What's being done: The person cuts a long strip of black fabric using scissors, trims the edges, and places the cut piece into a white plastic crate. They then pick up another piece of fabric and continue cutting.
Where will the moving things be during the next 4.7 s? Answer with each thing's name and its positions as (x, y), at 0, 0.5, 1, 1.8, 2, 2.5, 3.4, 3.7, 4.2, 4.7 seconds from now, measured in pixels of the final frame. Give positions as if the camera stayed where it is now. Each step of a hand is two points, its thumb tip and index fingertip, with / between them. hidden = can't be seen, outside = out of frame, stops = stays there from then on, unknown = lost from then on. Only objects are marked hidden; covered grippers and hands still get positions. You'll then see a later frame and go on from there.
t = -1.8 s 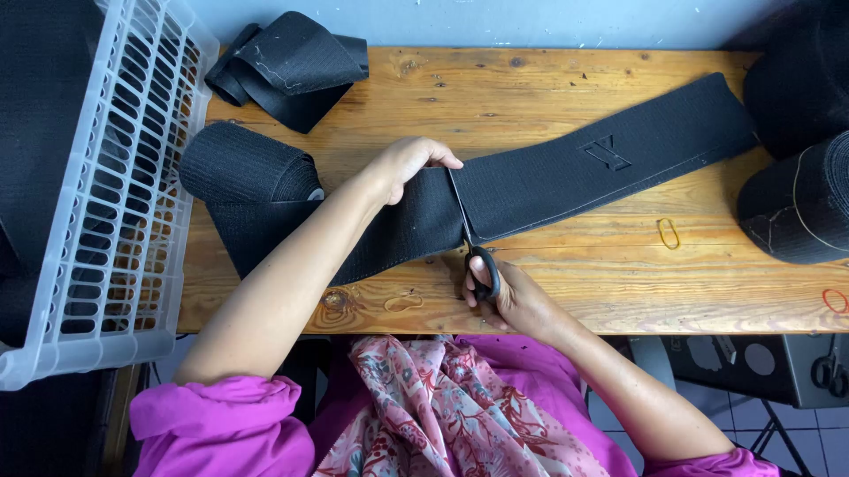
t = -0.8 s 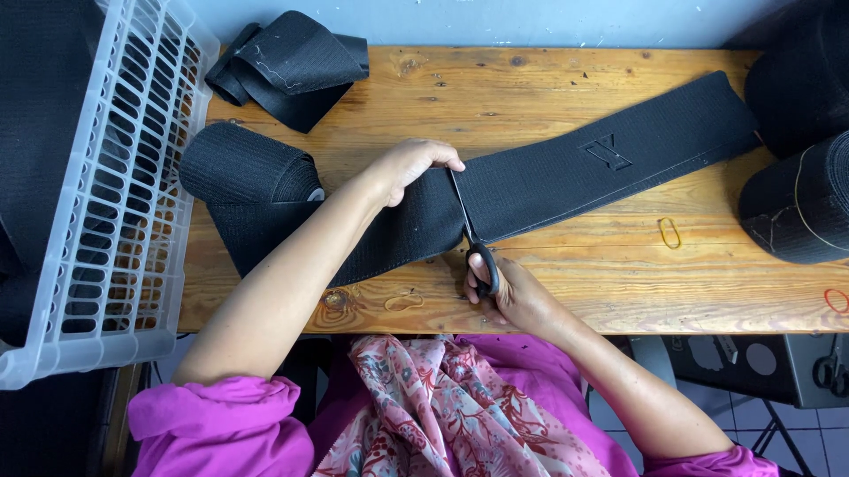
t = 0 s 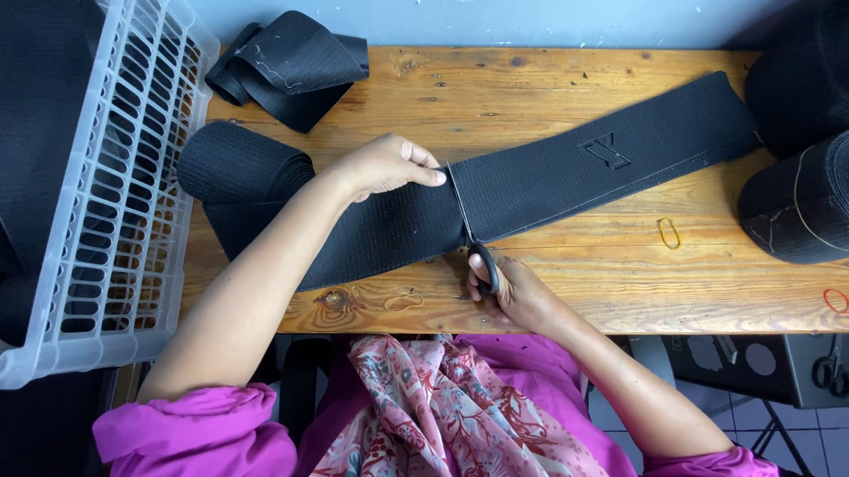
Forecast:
black-handled scissors: (472, 242) (473, 240) (472, 239) (471, 239) (470, 239) (471, 237) (470, 235) (470, 234) (517, 241) (543, 259)
long black fabric strip with rolled end: (268, 215) (270, 213) (270, 214) (269, 216) (268, 217) (269, 218) (269, 218) (269, 219) (263, 202) (289, 157)
left hand: (440, 179)/(442, 181) (445, 181)/(442, 182) (445, 185)/(443, 186) (443, 186)/(442, 189) (444, 188)/(443, 190) (446, 193)/(445, 194) (445, 197)/(443, 197) (445, 196)/(443, 197) (413, 148)/(413, 145) (447, 59)/(444, 47)
right hand: (474, 259)/(476, 289) (469, 253)/(469, 285) (471, 251)/(469, 281) (467, 252)/(469, 283) (467, 253)/(468, 284) (468, 247)/(466, 281) (469, 246)/(467, 280) (467, 247)/(470, 277) (518, 261)/(515, 268) (570, 278)/(570, 251)

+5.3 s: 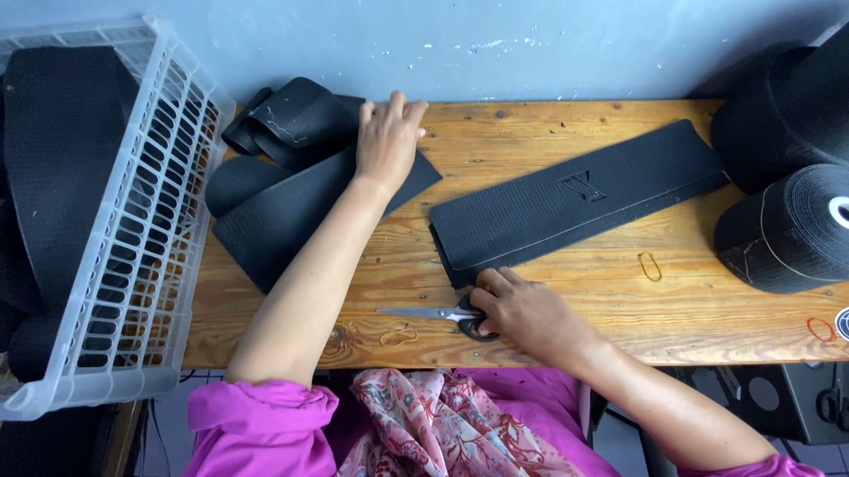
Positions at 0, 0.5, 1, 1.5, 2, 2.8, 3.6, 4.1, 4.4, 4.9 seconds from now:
black-handled scissors: (454, 314) (436, 327) stops
black fabric strips with XL cutout: (580, 196) (581, 192) (578, 176) (492, 170) (480, 179) (493, 212) (493, 220) stops
long black fabric strip with rolled end: (292, 212) (268, 242) (249, 237) stops
left hand: (421, 133)/(422, 108) (398, 232)/(407, 198) (413, 176)/(410, 139) (366, 99)/(362, 84) (377, 81)/(359, 60) (407, 124)/(386, 125) (422, 141)/(411, 140) (424, 142)/(426, 141) (424, 143)/(425, 139) (422, 147)/(419, 138)
right hand: (480, 331)/(481, 307) (501, 239)/(483, 182) (491, 191)/(487, 160) (446, 112)/(468, 84) (455, 107)/(471, 96) (466, 125)/(461, 129) (483, 104)/(479, 113) (488, 108)/(481, 118) (483, 109)/(473, 118) (478, 108)/(474, 110)

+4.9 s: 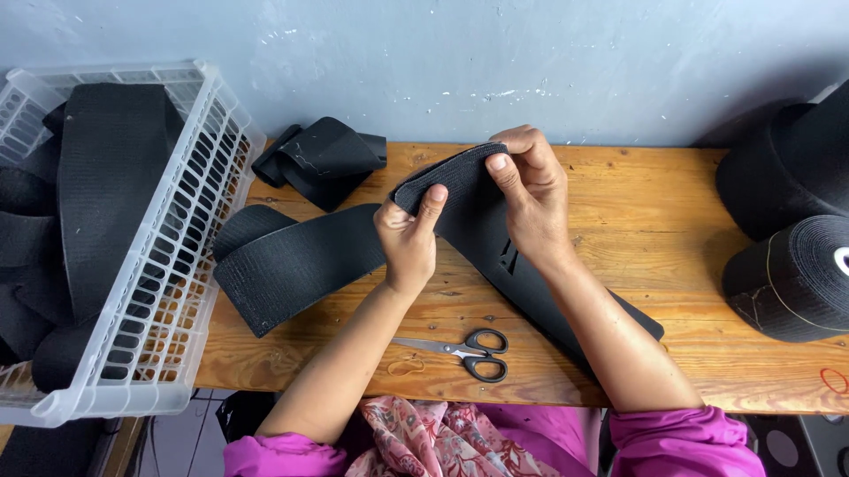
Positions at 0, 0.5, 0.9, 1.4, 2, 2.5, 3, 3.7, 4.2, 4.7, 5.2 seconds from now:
black fabric strips with XL cutout: (508, 258) (502, 251) (502, 256) (464, 190) (423, 187) (434, 265) (447, 279) stops
left hand: (443, 187)/(441, 179) (448, 171)/(449, 161) (449, 161)/(454, 163) (326, 84)/(326, 86) (433, 22)/(438, 5) (455, 128)/(456, 125) (468, 147)/(469, 149) (464, 160)/(463, 154) (463, 161)/(465, 155) (486, 152)/(483, 132) (487, 153)/(484, 136)
right hand: (496, 154)/(493, 156) (499, 139)/(494, 145) (501, 134)/(504, 146) (484, 219)/(485, 193) (439, 243)/(449, 262) (457, 325)/(473, 339) (500, 143)/(497, 149) (495, 150)/(489, 146) stops

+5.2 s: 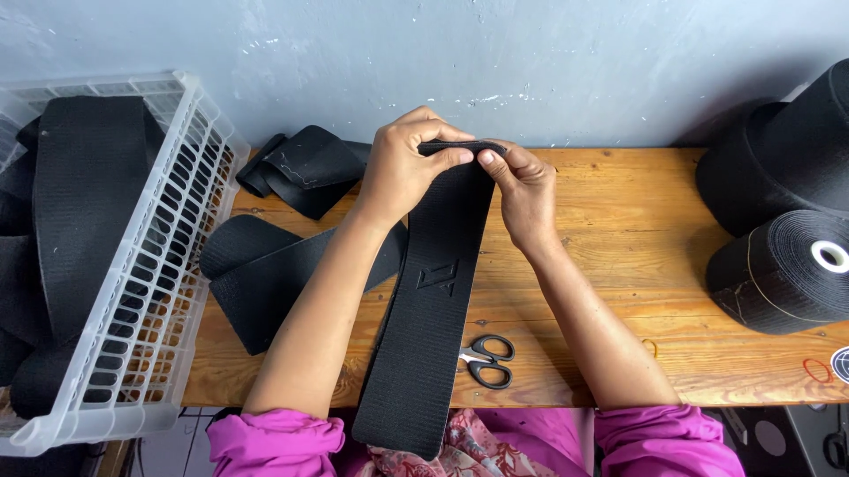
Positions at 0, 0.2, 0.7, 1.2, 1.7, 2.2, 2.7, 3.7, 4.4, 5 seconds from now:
left hand: (476, 156)/(473, 139) (477, 153)/(471, 139) (451, 140)/(442, 124) (450, 136)/(439, 134) (462, 143)/(455, 124) (455, 139)/(456, 129) (457, 143)/(453, 130) (483, 143)/(483, 135) (486, 139)/(491, 132) (478, 140)/(483, 136)
right hand: (481, 151)/(476, 144) (484, 150)/(474, 142) (495, 147)/(483, 137) (494, 147)/(482, 137) (491, 147)/(481, 136) (492, 146)/(483, 137) (495, 145)/(486, 136) (485, 145)/(477, 139) (485, 143)/(481, 130) (487, 366)/(499, 345)

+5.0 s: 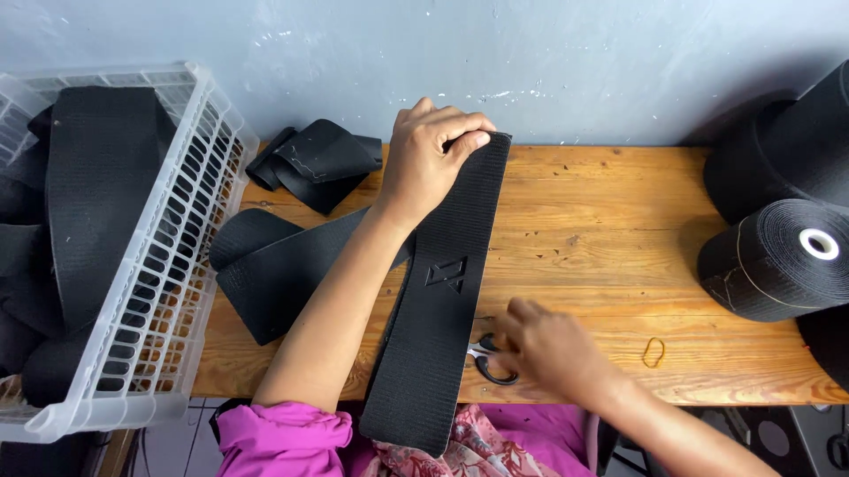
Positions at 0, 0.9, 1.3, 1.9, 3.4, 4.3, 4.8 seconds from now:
black-handled scissors: (484, 354) (518, 340) (581, 264) (571, 157) (533, 180) (528, 180) (534, 184)
left hand: (488, 135)/(494, 132) (488, 137)/(493, 134) (483, 134)/(491, 131) (500, 147)/(504, 137) (496, 147)/(501, 139) (498, 151)/(503, 150) (501, 151)/(502, 154)
right hand: (492, 362)/(505, 341) (546, 338)/(543, 316) (609, 284)/(598, 266) (499, 152)/(510, 148) (518, 225)/(543, 207) (515, 226)/(546, 211) (520, 228)/(553, 213)

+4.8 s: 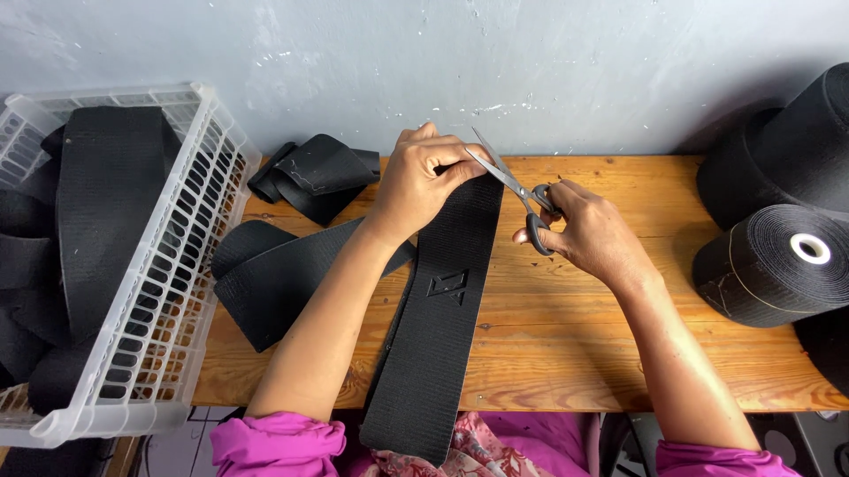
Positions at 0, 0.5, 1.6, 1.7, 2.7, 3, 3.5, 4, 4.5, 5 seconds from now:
black-handled scissors: (521, 193) (536, 198) (612, 151) (614, 152) (706, 124) (718, 122) (744, 119) (845, 170) (641, 269) (622, 265)
black fabric strips with XL cutout: (443, 294) (437, 293) (445, 288) (444, 288) (466, 282) (463, 283) (469, 280) (489, 192) (431, 181) (445, 212)
left hand: (491, 162)/(492, 165) (495, 173)/(494, 169) (474, 171)/(446, 120) (459, 170)/(455, 157) (465, 257)/(452, 223) (455, 257)/(448, 236) (460, 274)/(446, 239) (311, 208)/(300, 184) (372, 110)/(371, 107) (459, 178)/(443, 175)
right hand: (514, 237)/(547, 222) (534, 235)/(564, 221) (533, 151)/(540, 149) (535, 155)/(541, 158) (612, 144)/(618, 151) (621, 140)/(642, 158) (647, 133)/(654, 138) (752, 148)/(765, 167) (581, 252)/(583, 261) (564, 250)/(562, 261)

